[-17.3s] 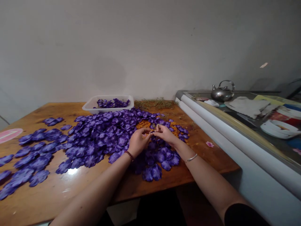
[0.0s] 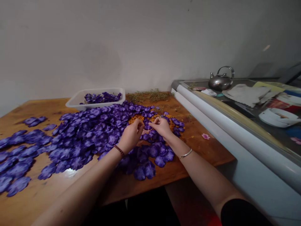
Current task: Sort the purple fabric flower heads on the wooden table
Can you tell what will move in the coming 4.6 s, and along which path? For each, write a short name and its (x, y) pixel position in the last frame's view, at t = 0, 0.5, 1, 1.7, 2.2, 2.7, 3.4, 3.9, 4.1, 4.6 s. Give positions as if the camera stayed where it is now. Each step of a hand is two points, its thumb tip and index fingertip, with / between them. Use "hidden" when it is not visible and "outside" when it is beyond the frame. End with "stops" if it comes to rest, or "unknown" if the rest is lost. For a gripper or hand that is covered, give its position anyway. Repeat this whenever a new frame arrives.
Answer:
green artificial flower sprig with small purple petals: (153, 121) (147, 124) (147, 125) (144, 126) (147, 123) (145, 126) (146, 125) (145, 129) stops
left hand: (143, 127)/(143, 127) (143, 129)/(143, 128) (141, 130)/(143, 129) (140, 131)/(138, 129) (142, 128)/(138, 128) (140, 129)/(135, 127) (143, 126)/(135, 124) (144, 128)/(139, 127) (143, 128)/(138, 127) (142, 129)/(136, 128)
right hand: (148, 123)/(155, 124) (144, 126)/(153, 125) (143, 128)/(151, 128) (142, 130)/(150, 129) (143, 125)/(150, 125) (143, 130)/(149, 128) (143, 124)/(151, 125) (143, 133)/(146, 135) (145, 130)/(144, 133) (143, 128)/(148, 135)

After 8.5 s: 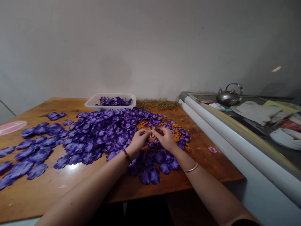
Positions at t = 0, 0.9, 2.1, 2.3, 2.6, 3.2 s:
green artificial flower sprig with small purple petals: (153, 129) (166, 121) (164, 123) (160, 124) (156, 127) (157, 126)
left hand: (154, 131)/(151, 135) (130, 126)/(129, 129) (132, 123)/(133, 120) (143, 128)/(143, 124) (152, 136)/(152, 131) (145, 129)/(142, 128)
right hand: (152, 130)/(152, 133) (164, 121)/(164, 126) (159, 126)/(163, 127) (154, 128)/(159, 128) (150, 131)/(155, 130) (151, 133)/(156, 130)

